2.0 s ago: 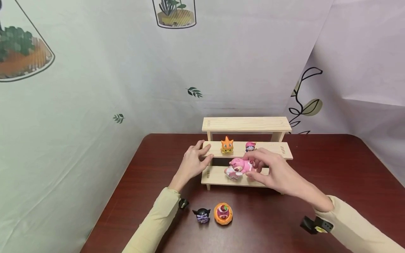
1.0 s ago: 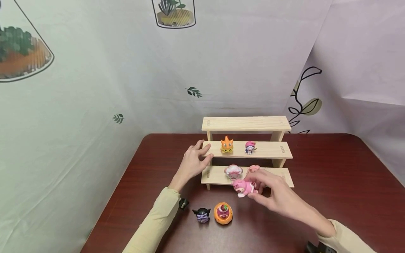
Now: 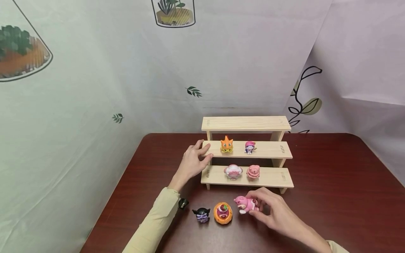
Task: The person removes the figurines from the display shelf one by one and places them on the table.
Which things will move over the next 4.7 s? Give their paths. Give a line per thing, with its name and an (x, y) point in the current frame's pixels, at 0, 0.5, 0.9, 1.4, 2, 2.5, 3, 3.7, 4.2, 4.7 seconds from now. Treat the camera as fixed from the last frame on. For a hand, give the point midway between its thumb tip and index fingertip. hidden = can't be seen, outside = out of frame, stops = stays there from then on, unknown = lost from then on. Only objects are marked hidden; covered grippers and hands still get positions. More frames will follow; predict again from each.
pink-suited lying figurine: (246, 204) (247, 208) (245, 210) (245, 212) stops
right hand: (246, 208) (246, 212) (246, 213) (244, 216) (243, 217) (242, 218) (242, 218) (244, 218) (257, 200) (269, 169)

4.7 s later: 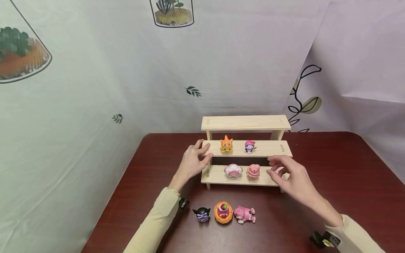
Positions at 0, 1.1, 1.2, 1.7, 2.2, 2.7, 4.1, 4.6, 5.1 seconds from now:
small figurine with magenta hat: (250, 147) (250, 147) (250, 147) (250, 146) (250, 146) (250, 146) (259, 150) (263, 156) (270, 161)
right hand: (269, 169) (254, 147) (254, 146) (250, 145) (248, 146) (247, 146) (257, 151) (260, 156) (267, 162)

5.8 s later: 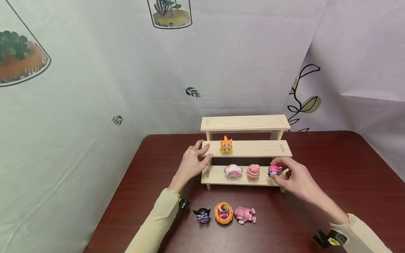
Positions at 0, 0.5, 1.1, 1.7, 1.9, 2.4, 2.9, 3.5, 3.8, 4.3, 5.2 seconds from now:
small figurine with magenta hat: (274, 171) (275, 180) (272, 189) (270, 195) (269, 198) (266, 205) (265, 210) (264, 212) stops
right hand: (271, 173) (273, 182) (270, 191) (268, 199) (267, 202) (264, 209) (263, 214) (261, 217) (261, 218) (261, 219) (269, 203)

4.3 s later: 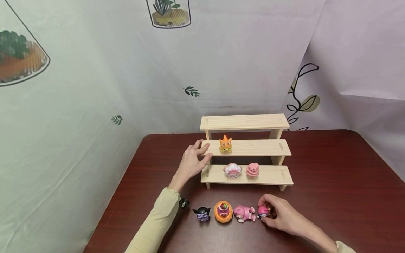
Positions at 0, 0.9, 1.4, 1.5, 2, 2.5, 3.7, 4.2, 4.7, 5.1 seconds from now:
right hand: (260, 217) (268, 202) (262, 170) (260, 164) (245, 152) (233, 145) (221, 144) (220, 145) (221, 145) (226, 146)

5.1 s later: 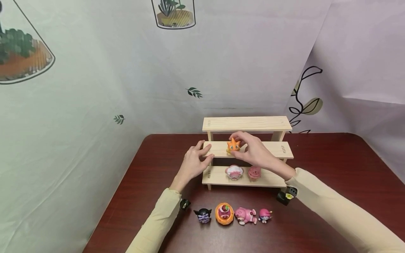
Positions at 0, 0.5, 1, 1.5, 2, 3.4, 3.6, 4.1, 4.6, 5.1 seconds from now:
orange spiky-headed figurine: (234, 146) (241, 148) (250, 151) (257, 156) (265, 161) (283, 187) (284, 190) (284, 197) (284, 203) (284, 207)
right hand: (228, 148) (237, 150) (247, 152) (252, 158) (262, 164) (282, 191) (282, 195) (284, 202) (284, 208) (283, 212)

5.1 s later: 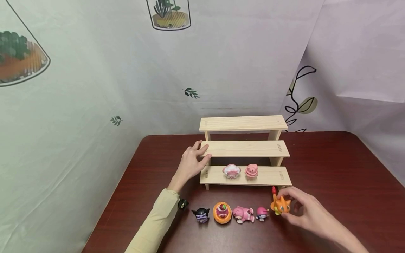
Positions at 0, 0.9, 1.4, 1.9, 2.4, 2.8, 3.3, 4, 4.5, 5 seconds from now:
right hand: (280, 210) (278, 214) (277, 216) (278, 216) (275, 194) (266, 181) (257, 175) (251, 174) stops

